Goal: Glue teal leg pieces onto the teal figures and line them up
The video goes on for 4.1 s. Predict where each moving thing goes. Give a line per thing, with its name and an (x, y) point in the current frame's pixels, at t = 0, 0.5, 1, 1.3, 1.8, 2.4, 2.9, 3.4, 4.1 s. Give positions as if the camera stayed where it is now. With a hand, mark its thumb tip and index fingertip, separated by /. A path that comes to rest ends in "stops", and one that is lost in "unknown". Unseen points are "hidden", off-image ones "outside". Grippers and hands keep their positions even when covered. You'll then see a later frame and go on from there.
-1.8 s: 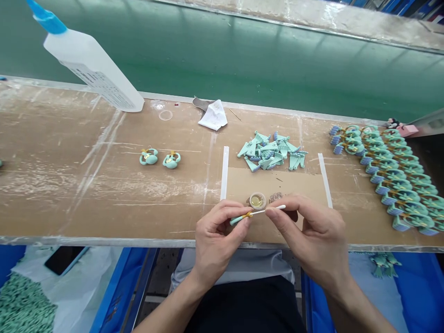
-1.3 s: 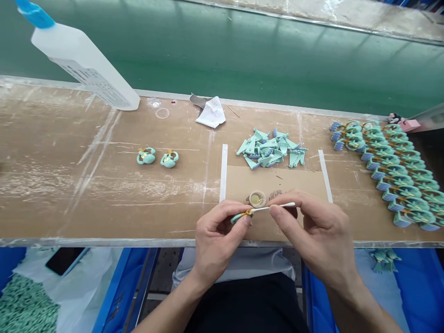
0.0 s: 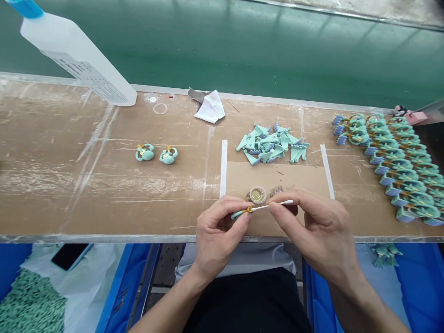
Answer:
white cotton swab: (272, 205) (272, 205) (261, 191) (260, 186) stops
teal figure with gold trim: (241, 213) (242, 214) (242, 214) (239, 212) (218, 156) (193, 89) (239, 210) (241, 216) (254, 226)
teal leg piece: hidden hidden hidden hidden hidden hidden (268, 220) (261, 230) (265, 242)
left hand: (253, 213)/(256, 212) (253, 214)/(258, 213) (250, 214)/(256, 213) (246, 213)/(248, 212) (206, 105)/(207, 113) (202, 100)/(204, 103) (250, 211)/(251, 207) (251, 216)/(257, 212) (249, 226)/(269, 222)
right hand: (274, 204)/(271, 214) (273, 204)/(271, 214) (268, 188)/(270, 195) (316, 158)/(305, 154) (298, 157)/(288, 156) (291, 157)/(288, 165) (271, 215)/(263, 216) (262, 218)/(259, 229) (267, 222)/(270, 240)

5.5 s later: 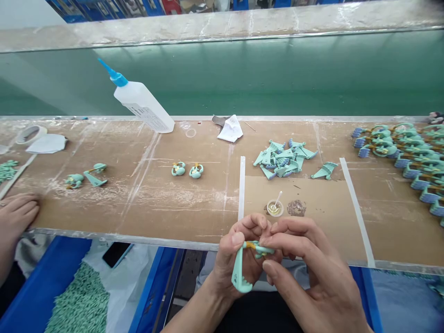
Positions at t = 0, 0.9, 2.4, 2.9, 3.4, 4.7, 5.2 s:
white cotton swab: (277, 200) (277, 200) (277, 200) (277, 200) (275, 202) (279, 213) (289, 214)
teal figure with gold trim: (259, 249) (271, 239) (411, 156) (389, 157) stops
teal figure with gold trim: (178, 169) (178, 169) (178, 169) (178, 175) (203, 188) (252, 223) (258, 226)
teal leg piece: (239, 271) (251, 255) (381, 161) (372, 162) stops
left hand: (240, 235)/(263, 231) (256, 220)/(273, 208) (205, 203)/(214, 190) (192, 172)/(190, 165) (207, 185)/(210, 175) (261, 220)/(268, 219) (269, 225)/(274, 223)
right hand: (274, 256)/(264, 249) (269, 237)/(260, 239) (393, 156)/(391, 152) (383, 157)/(404, 140) (277, 200)/(276, 207) (293, 214)/(283, 217) (292, 212)/(288, 218)

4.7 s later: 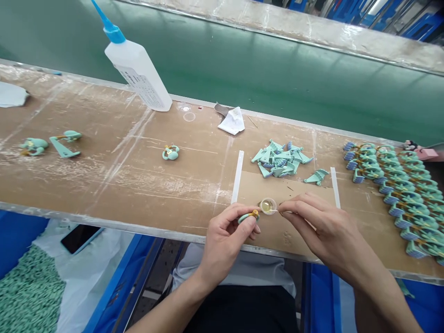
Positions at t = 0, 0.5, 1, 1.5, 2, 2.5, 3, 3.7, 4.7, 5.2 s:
white cotton swab: (275, 211) (284, 213) (280, 218) (283, 217) (282, 218) (281, 220) (282, 223) stops
teal figure with gold trim: (247, 218) (253, 221) stops
left hand: (256, 217)/(262, 216) (263, 222)/(267, 221) stops
right hand: (288, 213)/(278, 215) (288, 211)/(284, 217) (282, 215)/(281, 226) (288, 215)/(284, 222) (286, 217)/(282, 225) (284, 218)/(282, 229) (288, 220)/(285, 232) (288, 217)/(286, 226) (289, 220)/(288, 230) (289, 220)/(287, 231)

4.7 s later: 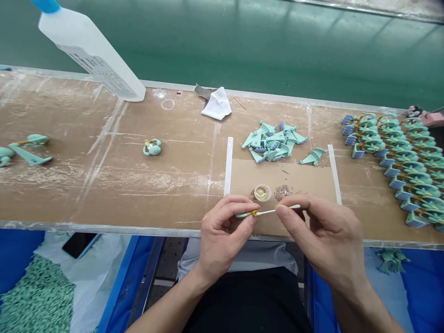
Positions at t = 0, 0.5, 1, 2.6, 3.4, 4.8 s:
white cotton swab: (278, 210) (277, 210) (277, 208) (266, 187) stops
teal figure with gold trim: (246, 215) (245, 215) (246, 215) (289, 215) (279, 224) (282, 235)
teal leg piece: (310, 158) (310, 158) (310, 158) (324, 214) (298, 242) (254, 262)
left hand: (256, 215)/(262, 212) (256, 215)/(261, 212) (256, 215)/(262, 212) (261, 225)/(259, 214) (266, 225)/(278, 218) (247, 219)/(258, 222)
right hand: (282, 207)/(281, 218) (282, 207)/(280, 219) (281, 207)/(277, 217) (300, 205)/(286, 211) (284, 218)/(277, 235) (271, 248)/(274, 239)

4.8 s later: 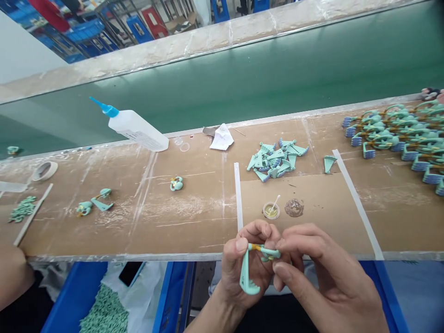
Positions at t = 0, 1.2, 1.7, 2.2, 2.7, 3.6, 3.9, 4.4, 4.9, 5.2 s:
white cotton swab: (275, 203) (275, 203) (275, 203) (275, 203) (279, 203) (278, 213) (274, 215) (289, 214) (280, 220) (279, 222)
teal figure with gold trim: (267, 252) (404, 145) hidden hidden hidden (375, 161) stops
teal figure with gold trim: (176, 184) (176, 184) (171, 188) (207, 203) (236, 223) (249, 227) (250, 227) (256, 229) stops
teal leg piece: (246, 275) (377, 153) hidden hidden hidden (357, 165) stops
left hand: (249, 239)/(266, 241) (181, 204)/(182, 195) (172, 187)/(169, 182) (210, 207)/(208, 194) (230, 223)/(239, 214) (254, 224)/(259, 223) (255, 224)/(261, 224) (265, 228)/(267, 226) stops
right hand: (278, 265)/(275, 255) (387, 150)/(389, 141) (317, 179)/(313, 168) unknown

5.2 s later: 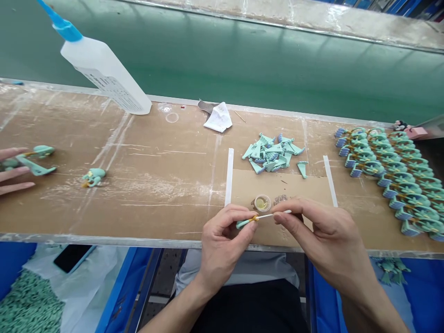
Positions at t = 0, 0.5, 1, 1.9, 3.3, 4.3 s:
white cotton swab: (274, 215) (275, 213) (274, 213) (277, 215) (265, 195) (265, 195)
teal figure with gold trim: (246, 222) (247, 222) (247, 223) (247, 223) (204, 149) (212, 176)
teal leg piece: (302, 168) (302, 168) (302, 168) (302, 168) (302, 168) (309, 187)
left hand: (258, 222)/(260, 220) (254, 220)/(256, 221) (255, 221)/(258, 223) (256, 222)/(258, 222) (213, 152)/(218, 154) (222, 172)/(224, 170)
right hand: (277, 212)/(273, 222) (279, 210)/(275, 219) (277, 211)/(274, 219) (282, 213)/(279, 222) (311, 182)/(307, 180) (308, 188)/(297, 186)

